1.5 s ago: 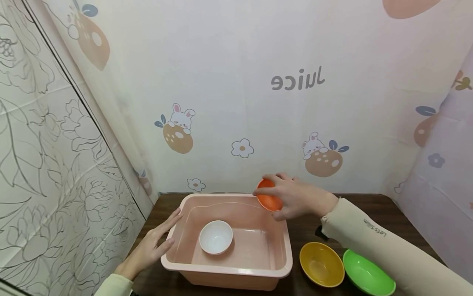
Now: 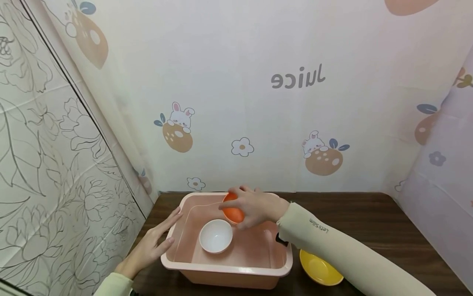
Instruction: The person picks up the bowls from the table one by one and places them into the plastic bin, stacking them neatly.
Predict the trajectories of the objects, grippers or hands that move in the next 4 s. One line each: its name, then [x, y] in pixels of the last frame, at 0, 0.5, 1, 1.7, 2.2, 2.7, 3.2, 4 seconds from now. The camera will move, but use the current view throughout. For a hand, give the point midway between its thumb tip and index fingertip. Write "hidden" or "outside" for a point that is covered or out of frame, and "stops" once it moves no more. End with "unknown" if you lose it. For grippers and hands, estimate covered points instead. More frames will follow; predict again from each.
orange bowl: [237, 208] [230, 212] [222, 218] [217, 226] [215, 231] [214, 231] [213, 235] [215, 237]
right hand: [232, 221] [227, 226] [220, 232] [215, 240] [211, 246] [210, 247] [210, 251] [210, 253]

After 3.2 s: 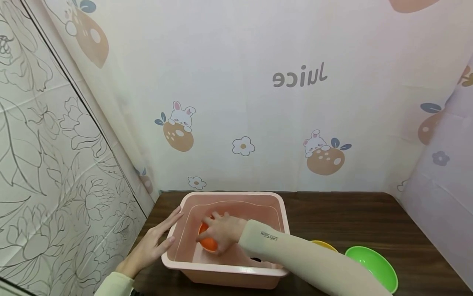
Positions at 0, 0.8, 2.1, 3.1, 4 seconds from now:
right hand: [210, 250] [211, 253] [213, 252] [209, 245] [211, 232]

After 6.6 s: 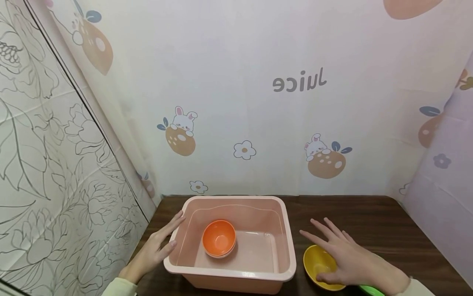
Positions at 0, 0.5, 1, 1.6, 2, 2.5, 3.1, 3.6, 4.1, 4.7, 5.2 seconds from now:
yellow bowl: [325, 267] [325, 267] [325, 267] [326, 269] [325, 268] [324, 269] [324, 266] [326, 259] [324, 251] [324, 243] [325, 233]
right hand: [315, 256] [317, 270] [320, 276] [320, 277] [319, 278] [318, 278] [319, 275] [320, 268] [319, 263] [320, 250] [320, 238]

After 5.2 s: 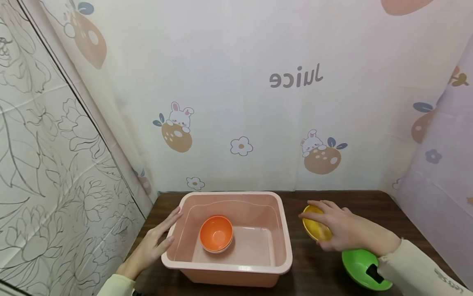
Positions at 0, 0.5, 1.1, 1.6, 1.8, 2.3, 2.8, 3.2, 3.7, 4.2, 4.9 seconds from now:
yellow bowl: [321, 224] [317, 215] [299, 202] [284, 199] [278, 198] [264, 199] [249, 204] [241, 207] [232, 212] [222, 219] [217, 225]
right hand: [316, 232] [311, 222] [294, 210] [279, 208] [272, 207] [258, 210] [243, 214] [234, 219] [225, 222] [215, 232] [212, 240]

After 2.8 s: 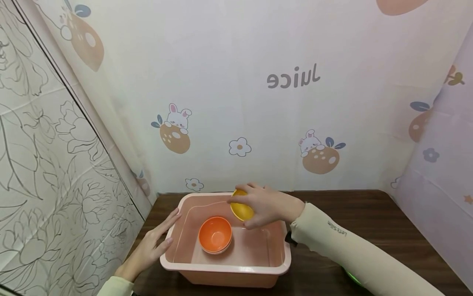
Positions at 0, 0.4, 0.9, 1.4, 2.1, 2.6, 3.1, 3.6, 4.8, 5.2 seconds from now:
yellow bowl: [247, 205] [239, 208] [230, 213] [220, 220] [216, 226] [212, 228] [212, 231] stops
right hand: [241, 215] [232, 220] [224, 223] [214, 233] [211, 241] [207, 244] [206, 247] [207, 250] [214, 243] [221, 230]

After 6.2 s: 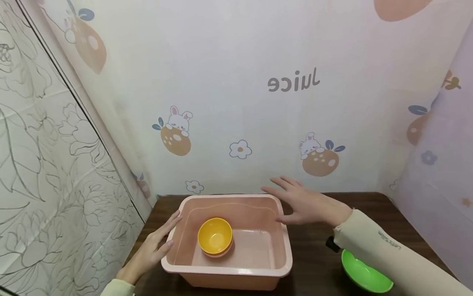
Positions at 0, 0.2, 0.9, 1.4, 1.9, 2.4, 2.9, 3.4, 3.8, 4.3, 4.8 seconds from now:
green bowl: [366, 273] [366, 273] [366, 273] [366, 273] [366, 273] [366, 273] [366, 273] [360, 263] [356, 262] [348, 254] [343, 243]
right hand: [276, 205] [289, 203] [332, 218] [347, 232] [347, 247] [348, 259] [350, 265] [350, 270] [349, 270] [343, 267] [340, 256]

